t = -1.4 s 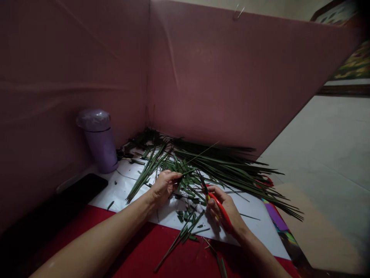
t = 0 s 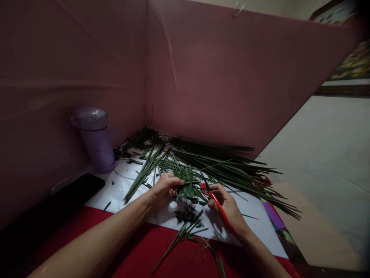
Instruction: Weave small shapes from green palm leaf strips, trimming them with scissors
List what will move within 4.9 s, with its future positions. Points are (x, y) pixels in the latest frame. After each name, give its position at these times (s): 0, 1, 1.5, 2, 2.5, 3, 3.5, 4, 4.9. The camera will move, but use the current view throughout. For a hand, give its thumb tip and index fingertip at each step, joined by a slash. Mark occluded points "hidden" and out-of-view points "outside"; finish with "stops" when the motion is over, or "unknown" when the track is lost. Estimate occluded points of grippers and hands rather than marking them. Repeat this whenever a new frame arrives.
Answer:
woven green palm leaf shape: (188, 188) (194, 195) (194, 195) (190, 187) (192, 187) (198, 193) (207, 193) (204, 196) (197, 196)
left hand: (184, 183)/(180, 184) (190, 192)/(187, 189) (190, 191)/(183, 189) (187, 186)/(181, 184) (188, 191)/(181, 177) (197, 200)/(194, 190) (193, 194)/(195, 188) (197, 197)/(194, 196) (198, 203)/(196, 202)
right hand: (205, 199)/(207, 192) (207, 200)/(209, 198) (206, 201)/(209, 199) (211, 195)/(214, 184) (214, 195)/(211, 188) (212, 193)/(207, 195) (215, 193)/(217, 199) (213, 194)/(211, 198) (200, 208)/(199, 214)

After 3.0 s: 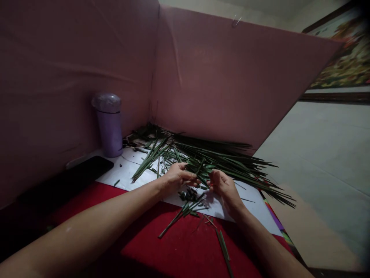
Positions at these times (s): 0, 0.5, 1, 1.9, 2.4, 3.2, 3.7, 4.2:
woven green palm leaf shape: (199, 173) (208, 173) (205, 176) (199, 175) (197, 175) (196, 172) (194, 167) (194, 164)
left hand: (199, 177)/(196, 170) (196, 172)/(197, 169) (199, 175)/(196, 175) (200, 182)/(198, 181) (200, 179)/(198, 180) (198, 175)/(195, 177) (195, 170)/(192, 171) (194, 166)/(191, 168)
right hand: (213, 172)/(208, 177) (215, 172)/(217, 179) (213, 173)/(211, 179) (201, 184)/(201, 190) (203, 185)/(204, 191) (196, 186)/(198, 192) stops

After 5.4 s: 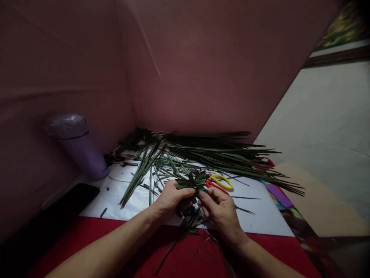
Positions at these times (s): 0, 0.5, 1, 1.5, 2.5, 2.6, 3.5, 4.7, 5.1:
woven green palm leaf shape: (194, 184) (195, 186) (197, 184) (198, 183) (197, 183) (198, 182) (128, 137) hidden hidden
left hand: (196, 190)/(192, 195) (191, 182)/(191, 185) (191, 182)/(190, 188) (192, 183)/(185, 190) (196, 190)/(197, 173) (199, 193)/(205, 190) (124, 137)/(128, 137) (133, 125)/(134, 117) (197, 176)/(188, 183)
right hand: (200, 193)/(203, 203) (203, 191)/(206, 202) (205, 189)/(206, 198) (208, 187)/(207, 195) (203, 193)/(205, 207) (202, 195)/(204, 209) (204, 191)/(198, 198) (200, 192)/(197, 200) (201, 192)/(197, 201)

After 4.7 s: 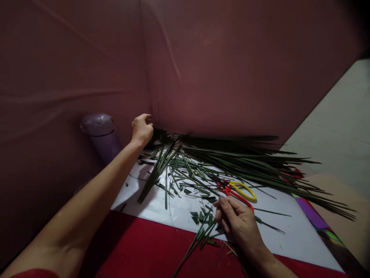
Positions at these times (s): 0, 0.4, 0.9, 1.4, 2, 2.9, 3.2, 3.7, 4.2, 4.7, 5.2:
large scissors with red and yellow handles: (233, 191) (233, 191) (233, 191) (233, 191) (233, 192) (233, 179) (236, 156) (237, 153) (225, 190) (219, 189) (211, 188)
left hand: (152, 124)/(153, 116) (218, 180)/(207, 187) (212, 197)/(201, 203) (213, 197)/(209, 199) outside (231, 229)/(236, 225) outside (271, 261)/(280, 265) (214, 205)/(220, 204) (214, 188)/(214, 188) (167, 167)/(160, 160)
right hand: (220, 199)/(215, 207) (220, 198)/(216, 207) (220, 199)/(216, 207) (255, 189)/(240, 196) (247, 174)/(239, 182) (241, 184)/(240, 175) (239, 165)/(242, 155) (238, 163)/(242, 151) (231, 197)/(226, 186) (223, 195)/(218, 190) (223, 197)/(219, 197)

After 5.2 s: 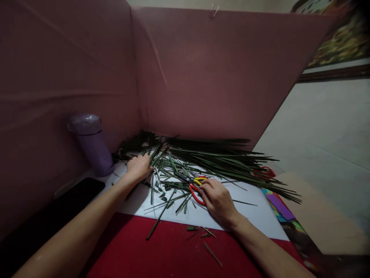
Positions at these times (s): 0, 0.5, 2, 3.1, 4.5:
left hand: (154, 167)/(148, 161) (152, 164)/(149, 163) (187, 139)/(187, 138) (198, 157)/(198, 157) (188, 141)/(190, 139)

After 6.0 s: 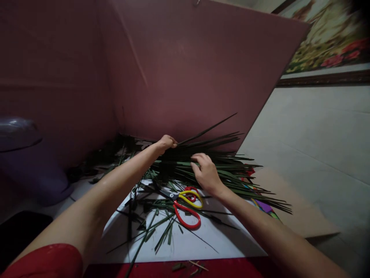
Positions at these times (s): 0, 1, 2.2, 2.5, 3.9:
long green palm leaf strip: (202, 133) (204, 135) (170, 107) (147, 85) (173, 201)
left hand: (177, 147)/(179, 145) (177, 151)/(179, 149) (164, 136)/(161, 135) (147, 120)/(146, 119) (179, 211)/(174, 209)
right hand: (193, 163)/(189, 160) (186, 153)/(180, 151) (183, 160)/(175, 156) (183, 161)/(174, 157) (178, 238)/(172, 247)

